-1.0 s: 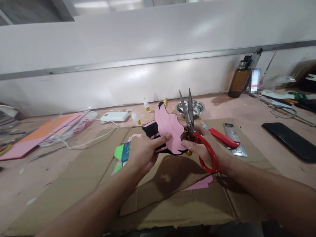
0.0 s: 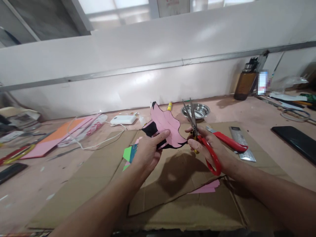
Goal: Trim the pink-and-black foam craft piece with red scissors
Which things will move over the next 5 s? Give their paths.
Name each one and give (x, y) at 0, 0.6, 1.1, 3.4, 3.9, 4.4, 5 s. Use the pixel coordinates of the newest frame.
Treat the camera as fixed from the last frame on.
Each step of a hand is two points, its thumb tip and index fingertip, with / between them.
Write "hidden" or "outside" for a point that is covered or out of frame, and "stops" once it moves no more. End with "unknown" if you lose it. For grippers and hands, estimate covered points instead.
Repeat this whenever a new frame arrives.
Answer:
red-handled scissors: (199, 138) (199, 136) (194, 140) hidden hidden (196, 147) (196, 146)
left hand: (171, 131)/(166, 128) (172, 132)/(166, 129) (174, 132)/(168, 130) (164, 129)/(160, 128) (166, 128)/(162, 126) stops

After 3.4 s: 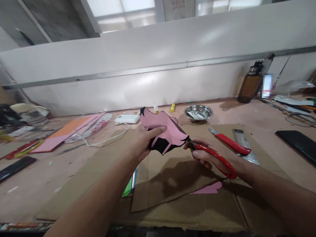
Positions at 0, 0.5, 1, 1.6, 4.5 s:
pink-and-black foam craft piece: (164, 131) (164, 132) (166, 132) (168, 132) (175, 134)
left hand: (169, 128)/(164, 128) (170, 128)/(166, 125) (172, 127)/(168, 128) (172, 128)/(170, 130) (173, 130)/(171, 129)

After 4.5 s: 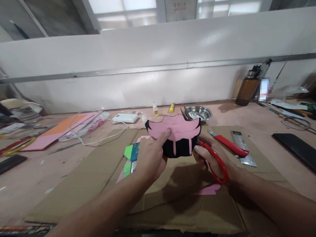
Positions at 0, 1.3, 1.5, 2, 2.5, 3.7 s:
left hand: (172, 130)/(171, 129) (179, 134)/(175, 133) (179, 133)/(176, 132) (175, 132)/(174, 135) (177, 133)/(174, 137) (173, 131)/(173, 126)

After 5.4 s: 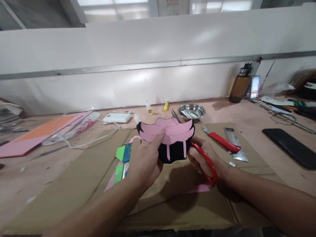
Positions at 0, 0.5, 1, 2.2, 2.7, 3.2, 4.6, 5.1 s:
pink-and-black foam craft piece: (168, 138) (165, 134) (173, 142) (174, 151) (174, 144) (162, 132) (175, 139) (166, 133)
red-handled scissors: (194, 145) (201, 137) (208, 129) (197, 137) (200, 133) (195, 140) hidden hidden
left hand: (165, 130)/(166, 126) (161, 130)/(164, 127) (173, 135)/(172, 135) (174, 138)/(174, 140) (179, 142)/(175, 136) (163, 128)/(159, 125) (168, 132)/(168, 131) (163, 127)/(163, 124)

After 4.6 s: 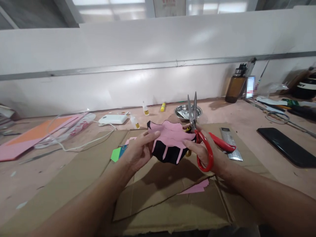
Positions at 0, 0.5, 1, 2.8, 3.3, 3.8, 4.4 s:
pink-and-black foam craft piece: (170, 140) (161, 134) (163, 136) (169, 158) (165, 154) (166, 154) (167, 153)
red-handled scissors: hidden hidden (187, 146) (195, 136) (190, 150) stops
left hand: (163, 133)/(163, 132) (158, 128)/(158, 125) (161, 131)/(157, 130) (167, 146)/(166, 146) (165, 138)/(166, 141) stops

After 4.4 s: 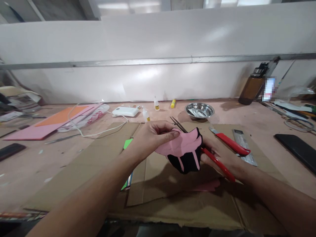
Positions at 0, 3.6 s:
pink-and-black foam craft piece: (181, 148) (174, 135)
red-handled scissors: (202, 149) (205, 138)
left hand: (180, 133)/(179, 136) (175, 124)/(174, 124)
right hand: (198, 155)/(189, 150) (197, 143)/(191, 135)

